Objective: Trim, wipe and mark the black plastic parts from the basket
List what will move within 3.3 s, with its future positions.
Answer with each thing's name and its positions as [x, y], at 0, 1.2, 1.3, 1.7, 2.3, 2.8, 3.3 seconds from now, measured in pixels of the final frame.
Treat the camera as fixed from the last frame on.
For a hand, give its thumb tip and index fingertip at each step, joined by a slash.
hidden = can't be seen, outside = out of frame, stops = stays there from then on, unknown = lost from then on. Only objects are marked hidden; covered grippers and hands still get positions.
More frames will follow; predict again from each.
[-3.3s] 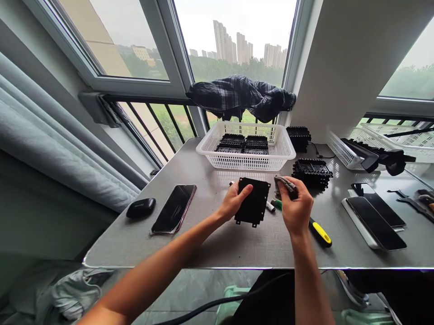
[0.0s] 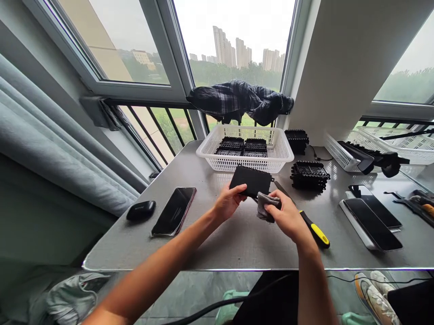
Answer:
black square plastic plate: [251, 182] [248, 188] [248, 188] [248, 190] [248, 190] [261, 209] [236, 182]
small grey wiping cloth: [267, 206] [269, 194] [270, 194] [270, 196] [273, 195] [291, 187] [242, 221]
left hand: [247, 185]/[246, 181] [254, 191]/[251, 183] [253, 190]/[251, 183] [254, 191]/[251, 186] [253, 192]/[251, 185] [262, 210]/[265, 200] [236, 183]/[231, 191]
right hand: [267, 206]/[268, 205] [262, 195]/[264, 194] [262, 195]/[266, 195] [260, 196]/[269, 200] [265, 194]/[274, 197] [284, 182]/[289, 187] [259, 191]/[257, 186]

